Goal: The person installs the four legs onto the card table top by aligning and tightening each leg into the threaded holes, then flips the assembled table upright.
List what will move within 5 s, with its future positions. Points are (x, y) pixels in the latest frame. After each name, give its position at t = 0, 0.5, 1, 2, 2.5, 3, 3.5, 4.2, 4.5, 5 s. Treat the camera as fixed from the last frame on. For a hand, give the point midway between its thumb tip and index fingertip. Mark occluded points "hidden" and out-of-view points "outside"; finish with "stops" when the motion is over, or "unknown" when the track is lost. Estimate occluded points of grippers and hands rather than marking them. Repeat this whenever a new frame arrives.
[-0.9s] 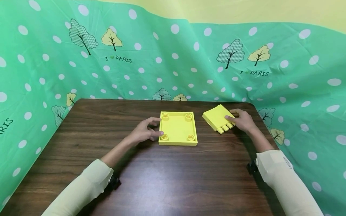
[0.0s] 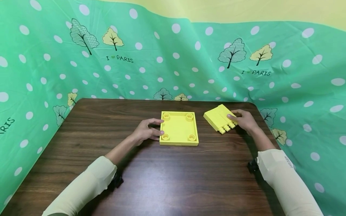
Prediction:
yellow table leg: (228, 113) (228, 113) (228, 113) (234, 113) (233, 113) (233, 112) (234, 110) (231, 106) (225, 105) (214, 106)
right hand: (237, 113) (237, 113) (237, 113) (244, 113) (243, 115) (242, 115) (242, 111) (237, 106) (232, 106) (221, 108)

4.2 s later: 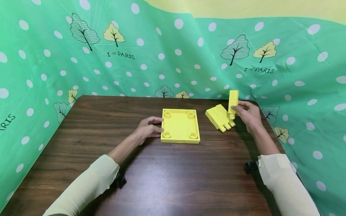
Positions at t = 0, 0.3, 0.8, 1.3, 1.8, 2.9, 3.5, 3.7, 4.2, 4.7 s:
yellow table leg: (233, 104) (227, 103) (216, 104) (206, 105) (197, 105) (185, 105) (177, 104) (175, 103) (171, 103) (168, 104)
right hand: (239, 104) (234, 104) (223, 106) (213, 106) (204, 107) (190, 108) (183, 107) (181, 106) (177, 106) (174, 107)

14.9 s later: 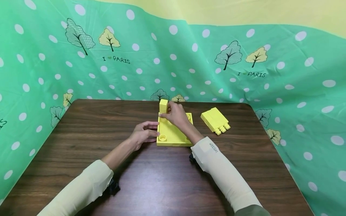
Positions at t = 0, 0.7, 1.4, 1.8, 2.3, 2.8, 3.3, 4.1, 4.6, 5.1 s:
right hand: (168, 114) (169, 113) (178, 115) (186, 117) (198, 116) (210, 115) (223, 115) (229, 115) stops

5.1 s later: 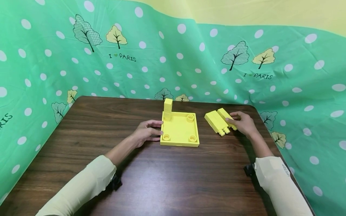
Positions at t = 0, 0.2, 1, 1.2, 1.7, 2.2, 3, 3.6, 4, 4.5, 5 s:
yellow table leg: (227, 118) (227, 117) (229, 114) (229, 112) (227, 110) (221, 109) (212, 109) (206, 109) (203, 107) (201, 105) (198, 105)
right hand: (234, 116) (234, 117) (237, 114) (237, 111) (234, 108) (228, 107) (219, 107) (211, 108) (209, 107) (207, 105) (204, 105)

